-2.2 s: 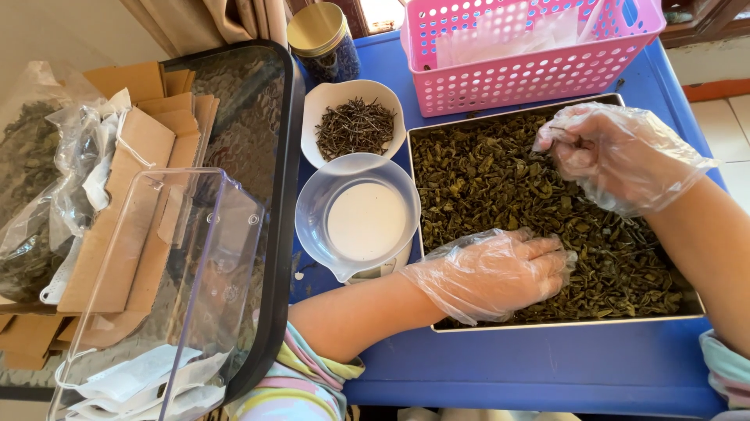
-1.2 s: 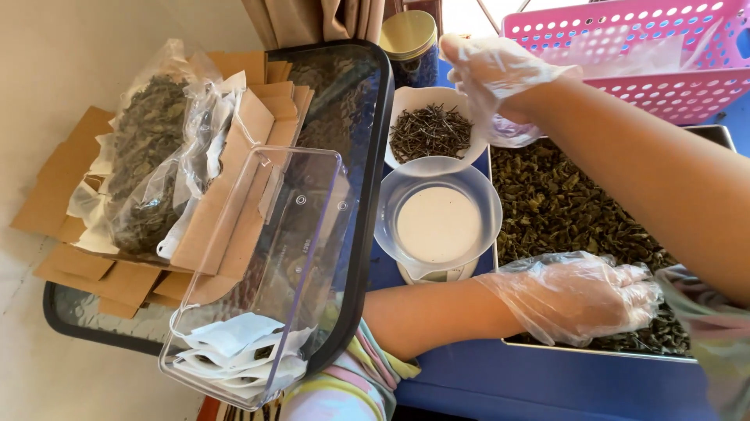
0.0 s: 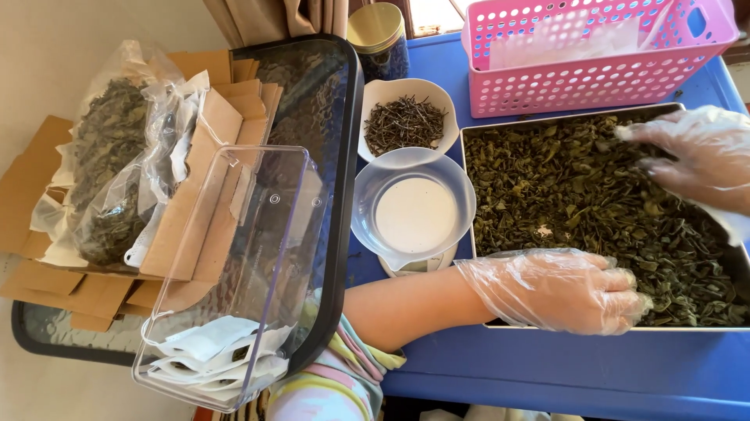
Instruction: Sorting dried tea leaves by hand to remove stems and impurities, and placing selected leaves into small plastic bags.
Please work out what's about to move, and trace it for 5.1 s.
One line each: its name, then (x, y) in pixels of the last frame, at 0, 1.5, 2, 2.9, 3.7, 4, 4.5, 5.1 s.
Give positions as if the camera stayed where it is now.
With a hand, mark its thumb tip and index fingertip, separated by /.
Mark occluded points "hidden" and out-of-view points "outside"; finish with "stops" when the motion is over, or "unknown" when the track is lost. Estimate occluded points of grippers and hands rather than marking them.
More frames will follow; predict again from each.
left hand: (617, 313)/(625, 313) (623, 363)/(680, 374) (615, 364)/(674, 374) (621, 363)/(676, 368) (616, 359)/(670, 364) (615, 361)/(664, 362) (611, 350)/(665, 351) (614, 355)/(661, 358)
right hand: (640, 162)/(623, 131) (608, 199)/(576, 157) (603, 237)/(604, 225) (580, 218)/(552, 206) (630, 208)/(599, 200) (611, 236)/(582, 222) (589, 248)/(563, 231) (605, 205)/(600, 185)

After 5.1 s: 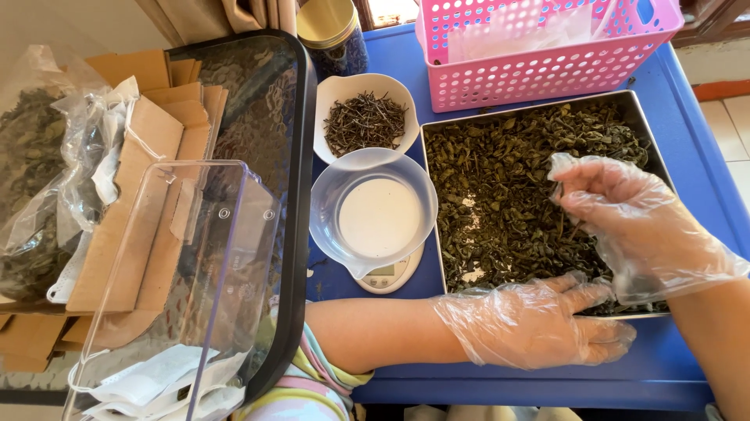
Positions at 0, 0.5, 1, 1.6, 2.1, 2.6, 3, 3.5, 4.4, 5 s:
left hand: (578, 347)/(621, 347) (580, 351)/(622, 354) (582, 346)/(626, 350) (573, 340)/(622, 345) (576, 338)/(621, 347) (588, 353)/(626, 339) (591, 357)/(625, 348) (593, 360)/(628, 345) (586, 353)/(627, 347) (602, 366)/(630, 341)
right hand: (562, 201)/(557, 180) (423, 113)/(414, 107) (439, 120)/(472, 142) (477, 142)/(470, 144) (517, 141)/(511, 134) (500, 164)/(484, 144) (477, 200)/(477, 192) (483, 183)/(478, 180) (478, 153)/(483, 162) (527, 202)/(532, 213)

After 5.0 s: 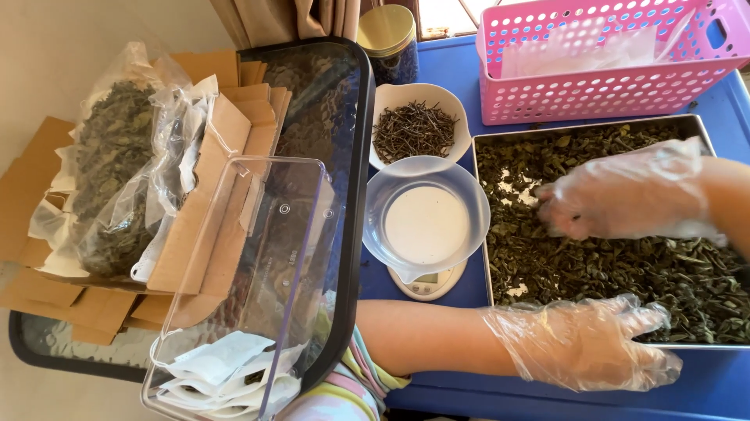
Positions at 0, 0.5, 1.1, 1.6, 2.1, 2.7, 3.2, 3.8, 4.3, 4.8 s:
left hand: (647, 389)/(676, 367) (639, 389)/(677, 369) (623, 362)/(668, 342) (654, 386)/(680, 357) (660, 379)/(680, 352) (643, 379)/(715, 394) (638, 371)/(710, 392) (635, 369)/(703, 386) (617, 340)/(637, 293) (602, 330)/(625, 304)
right hand: (580, 215)/(584, 227) (511, 164)/(509, 166) (501, 171)/(514, 176) (508, 154)/(513, 170) (469, 119)/(466, 114) (647, 255)/(617, 210) (632, 204)/(633, 159) (617, 261)/(593, 230) (735, 135)/(690, 109) outside/(717, 6)

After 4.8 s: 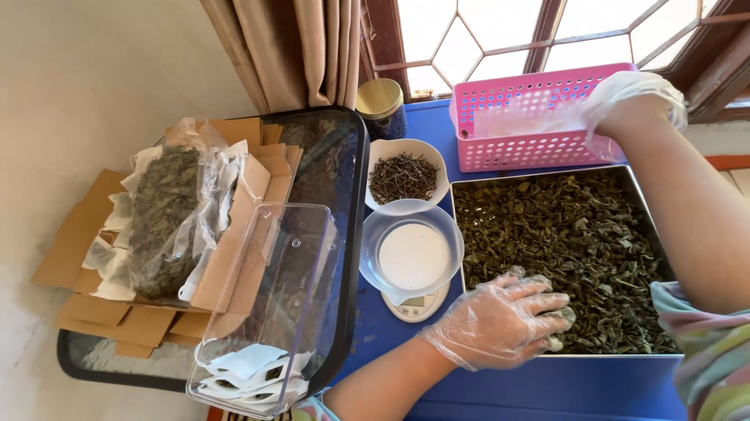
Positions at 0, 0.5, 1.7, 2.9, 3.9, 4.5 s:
small white tea pouch: hidden (538, 193) (541, 246) (525, 250) stops
left hand: (548, 341)/(566, 320) (539, 316)/(553, 312) (532, 242)/(528, 259) (514, 237)/(532, 239) (519, 234)/(530, 239) (513, 233)/(518, 233)
right hand: (581, 85)/(612, 95) (569, 202)/(562, 194) (559, 242)/(560, 217) (541, 235)/(539, 224) stops

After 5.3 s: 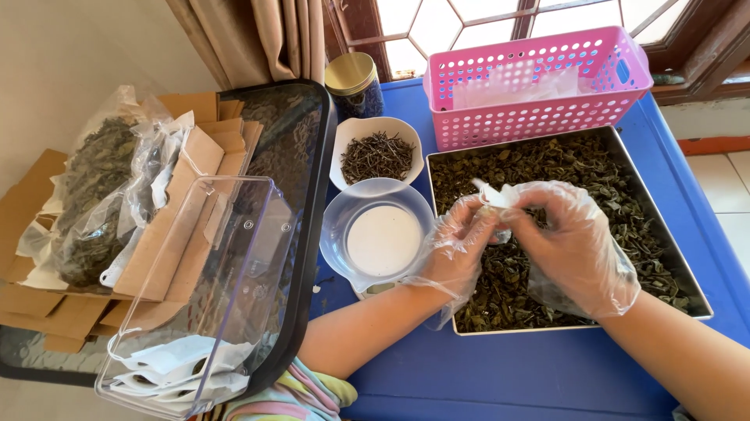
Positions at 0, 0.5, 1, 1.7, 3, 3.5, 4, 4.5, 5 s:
left hand: (493, 214)/(501, 206) (493, 212)/(501, 213) (492, 209)/(495, 202) (494, 212)/(494, 222) (484, 209)/(490, 218) (488, 212)/(486, 220) (489, 211)/(493, 216) stops
right hand: (512, 210)/(507, 212) (501, 215)/(502, 216) (491, 213)/(501, 206) (500, 210)/(501, 219) (495, 212)/(491, 207) (492, 216)/(487, 218) (494, 212)/(496, 210) (513, 214)/(508, 221) (506, 220)/(492, 218)

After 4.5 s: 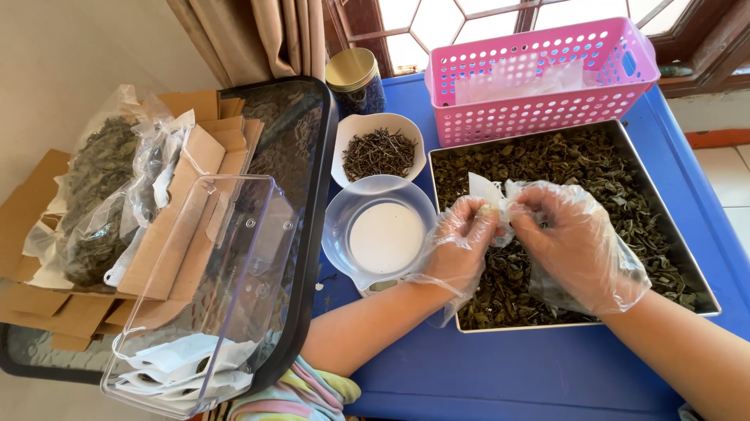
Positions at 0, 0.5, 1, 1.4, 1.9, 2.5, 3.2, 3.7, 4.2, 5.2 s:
small white tea pouch: (490, 201) (482, 202) (494, 214) (504, 220) (507, 217) (496, 223) (488, 221) (500, 227) stops
pinch of dried tea leaves: hidden hidden hidden hidden hidden hidden hidden (532, 194) (518, 218) hidden
left hand: (494, 212)/(495, 218) (490, 209)/(494, 219) (490, 214)/(495, 224) (491, 216)/(505, 213) (511, 230)/(519, 202) (510, 229)/(507, 225) (504, 229)/(497, 226) (516, 232)/(505, 236) (516, 237)/(515, 232) (519, 239)/(521, 221)
right hand: (515, 210)/(511, 217) (508, 216)/(494, 214) (504, 225)/(504, 212) (502, 247)/(481, 227) (513, 229)/(493, 220) (525, 218)/(510, 207) (496, 260)/(505, 254) (540, 196)/(533, 188) (531, 219)/(514, 206) (512, 235)/(502, 228)

